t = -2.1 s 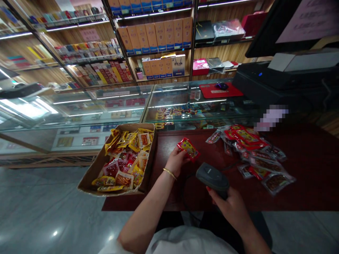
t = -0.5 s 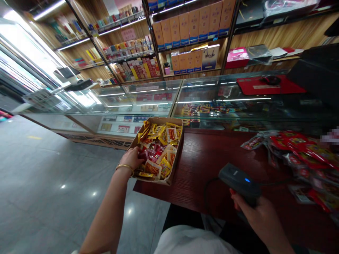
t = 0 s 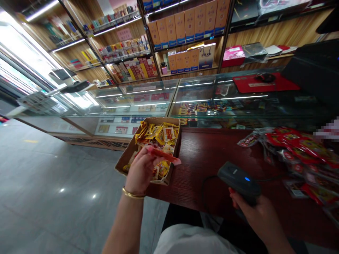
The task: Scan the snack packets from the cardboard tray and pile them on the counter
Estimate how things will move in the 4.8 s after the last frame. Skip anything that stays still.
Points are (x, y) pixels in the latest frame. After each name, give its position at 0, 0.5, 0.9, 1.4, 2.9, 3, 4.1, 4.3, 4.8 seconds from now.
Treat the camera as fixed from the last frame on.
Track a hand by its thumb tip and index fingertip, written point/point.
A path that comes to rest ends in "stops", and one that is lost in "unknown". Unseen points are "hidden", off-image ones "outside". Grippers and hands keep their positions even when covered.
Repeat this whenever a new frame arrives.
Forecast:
gray handheld barcode scanner: (239, 182) (243, 182) (237, 186) (230, 189) (242, 192) (241, 191) (278, 205) (254, 191) (236, 183)
red snack packet: (163, 155) (191, 162) (191, 160) (192, 160) (204, 159) (205, 160) (290, 140) hidden hidden
left hand: (154, 153)/(153, 150) (187, 166)/(181, 167) (185, 167)/(188, 168) (182, 166)/(191, 169) (193, 165)/(204, 167) (193, 165)/(203, 168) (272, 157)/(296, 152) (189, 159)/(197, 152) (143, 157)/(143, 154)
right hand: (231, 192)/(233, 199) (235, 195)/(233, 197) (230, 196)/(230, 201) (225, 199)/(224, 203) (235, 202)/(235, 206) (235, 202)/(233, 204) (262, 216)/(263, 224) (244, 201)/(245, 210) (228, 195)/(230, 202)

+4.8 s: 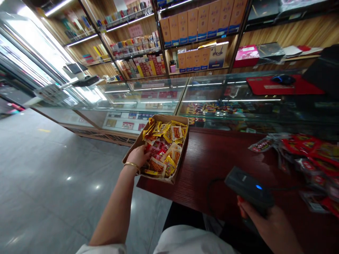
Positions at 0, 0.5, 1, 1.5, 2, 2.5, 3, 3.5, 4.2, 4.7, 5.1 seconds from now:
gray handheld barcode scanner: (249, 189) (251, 188) (251, 190) (254, 187) (245, 193) (244, 195) (294, 213) (276, 203) (252, 190) (258, 191) (249, 193)
red snack packet: (149, 149) (145, 140) (202, 155) (201, 164) (200, 159) (199, 159) (287, 148) (336, 157) stops
red snack packet: hidden hidden hidden hidden hidden hidden hidden hidden (154, 151) (194, 157) (208, 164)
left hand: (150, 153)/(150, 150) (141, 143)/(141, 143) (199, 159)/(200, 156) (203, 165)/(198, 160) (196, 154)/(197, 152) (195, 152)/(195, 150) (279, 142)/(271, 139) (224, 159)/(224, 154) (150, 155)/(151, 153) (177, 159)/(180, 161) (196, 165)/(194, 155)
right hand: (240, 201)/(240, 208) (242, 200)/(243, 209) (242, 201)/(240, 205) (245, 197)/(242, 201) (239, 203)/(235, 198) (239, 205)/(234, 195) (279, 220)/(276, 224) (264, 211)/(260, 212) (242, 202)/(241, 206) (246, 204)/(245, 207) (241, 205)/(238, 203)

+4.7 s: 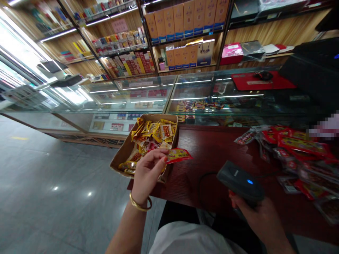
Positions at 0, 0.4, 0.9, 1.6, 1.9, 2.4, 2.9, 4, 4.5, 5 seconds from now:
gray handheld barcode scanner: (241, 182) (234, 185) (222, 190) (267, 199) (293, 209) (253, 190) (233, 183) (237, 183) (230, 183) (225, 190)
red snack packet: (177, 155) (194, 161) (189, 164) (262, 144) (311, 141) (296, 142) stops
red snack packet: hidden hidden hidden hidden hidden hidden (145, 148) (155, 152) (173, 156) (177, 161)
left hand: (164, 158)/(167, 160) (184, 163)/(182, 153) (178, 166)/(187, 160) (238, 147)/(241, 138) (294, 138)/(296, 130) (200, 156)/(205, 151) (145, 149)/(144, 152) (143, 155)/(148, 156) (170, 166)/(164, 150) unknown
right hand: (231, 195)/(231, 198) (227, 196)/(224, 194) (219, 201)/(214, 192) (255, 207)/(251, 205) (275, 215)/(270, 212) (241, 201)/(238, 199) (225, 197)/(224, 196) (227, 197)/(226, 195) (223, 195)/(222, 194) (224, 199)/(218, 190)

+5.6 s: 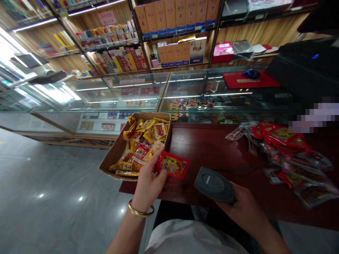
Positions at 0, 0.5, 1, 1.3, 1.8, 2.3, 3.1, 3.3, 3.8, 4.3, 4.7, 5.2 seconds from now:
gray handheld barcode scanner: (215, 186) (273, 195) (279, 194) (272, 190) (282, 196) (258, 186) (224, 176) (225, 176) (220, 180) (221, 179) (229, 181) (283, 201)
red snack packet: (173, 166) (269, 132) (296, 145) (295, 149) (309, 158) (301, 161) stops
red snack packet: hidden hidden hidden hidden hidden hidden (132, 149) (130, 153) (171, 153) (174, 155) (183, 152) (299, 138)
left hand: (166, 168)/(164, 147) (261, 135)/(253, 122) (287, 145)/(283, 129) (273, 149)/(292, 144) (295, 166)/(294, 162) (216, 155)/(220, 146) (134, 151)/(133, 154) (129, 148)/(133, 147) (172, 155)/(172, 149) (174, 157)/(176, 159) (180, 153)/(181, 149) (291, 139)/(282, 134)
right hand: (215, 195)/(210, 188) (256, 202)/(254, 204) (259, 201)/(256, 198) (253, 197)/(250, 195) (260, 201)/(260, 204) (241, 195)/(241, 195) (215, 189)/(215, 191) (216, 189)/(215, 190) (215, 191)/(215, 194) (215, 191)/(214, 191) (223, 191)/(222, 193) (265, 207)/(264, 209)

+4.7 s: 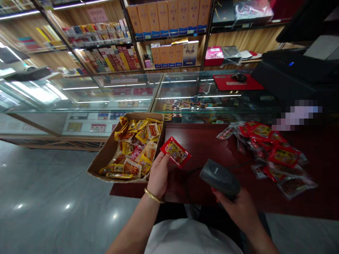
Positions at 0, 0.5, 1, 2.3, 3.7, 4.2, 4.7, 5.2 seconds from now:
gray handheld barcode scanner: (220, 179) (269, 195) (274, 191) (215, 174) (214, 177) (219, 177) (257, 187) (258, 186)
red snack packet: (176, 152) (281, 136) stops
clear packet with dark red snack: hidden hidden hidden (129, 152) (175, 162) (178, 159) (255, 136) (265, 139)
left hand: (173, 152)/(175, 149) (274, 138)/(267, 133) (264, 142)/(264, 139) (132, 146)/(129, 149) (169, 169)/(177, 157) (176, 165)/(179, 153) (251, 135)/(253, 131) (251, 132)/(253, 124)
right hand: (214, 189)/(213, 191) (253, 201)/(252, 204) (256, 199)/(256, 203) (207, 188)/(206, 188) (209, 189)/(208, 190) (212, 187)/(211, 189) (243, 195)/(240, 199) (244, 195)/(241, 197)

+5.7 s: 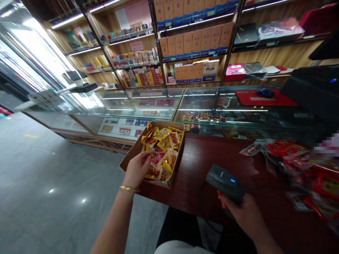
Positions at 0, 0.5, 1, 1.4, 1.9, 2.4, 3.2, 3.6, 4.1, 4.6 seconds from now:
gray handheld barcode scanner: (226, 183) (237, 189) (241, 193) (241, 187) (240, 183) (241, 183) (314, 219) (318, 219) (252, 190) (241, 184)
clear packet with dark red snack stick: hidden (153, 147) (188, 162) (190, 163) (199, 161) (198, 163) (280, 157) (329, 154) hidden hidden
left hand: (152, 156)/(154, 153) (153, 149)/(153, 151) (179, 162)/(181, 159) (186, 168)/(181, 172) (193, 167)/(192, 157) (194, 167)/(195, 161) unknown
right hand: (219, 194)/(220, 199) (226, 201)/(228, 207) (232, 204)/(231, 207) (231, 197)/(230, 200) (231, 193)/(233, 203) (233, 192)/(233, 198) (292, 221)/(285, 230) (293, 220)/(286, 231) (242, 198)/(241, 202) (231, 192)/(229, 195)

